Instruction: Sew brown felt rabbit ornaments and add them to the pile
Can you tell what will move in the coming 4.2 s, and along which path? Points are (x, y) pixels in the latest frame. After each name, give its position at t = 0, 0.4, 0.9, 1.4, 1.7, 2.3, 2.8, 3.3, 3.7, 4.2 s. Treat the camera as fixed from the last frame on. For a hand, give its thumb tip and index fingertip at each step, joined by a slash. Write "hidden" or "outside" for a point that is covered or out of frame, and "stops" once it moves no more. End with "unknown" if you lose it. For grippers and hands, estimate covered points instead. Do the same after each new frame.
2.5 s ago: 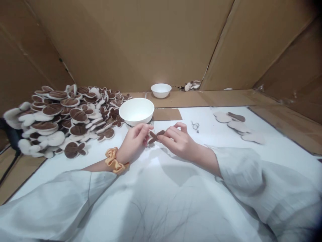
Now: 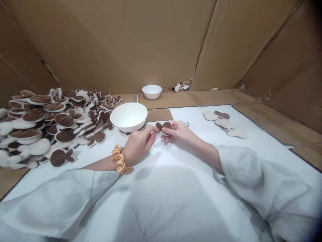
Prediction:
brown felt rabbit ornament: (165, 127) (165, 124) (160, 137) (163, 133) (161, 131) (165, 137) (167, 130) (163, 144) (163, 145) (166, 133)
left hand: (155, 134)/(158, 133) (155, 138)/(159, 138) (153, 135)/(158, 137) (157, 136)/(159, 140) (154, 137)/(156, 139) (156, 140)/(159, 140) (154, 136)/(157, 137) (157, 135)/(157, 140) (156, 139)/(155, 141) (155, 141)/(160, 135)
right hand: (161, 132)/(163, 134) (163, 126)/(165, 131) (160, 138)/(163, 145) (162, 135)/(168, 139) (158, 135)/(159, 138) (159, 134)/(165, 142) (165, 130)/(171, 137) (161, 146)/(163, 149) (160, 146)/(164, 150) (161, 131)/(163, 138)

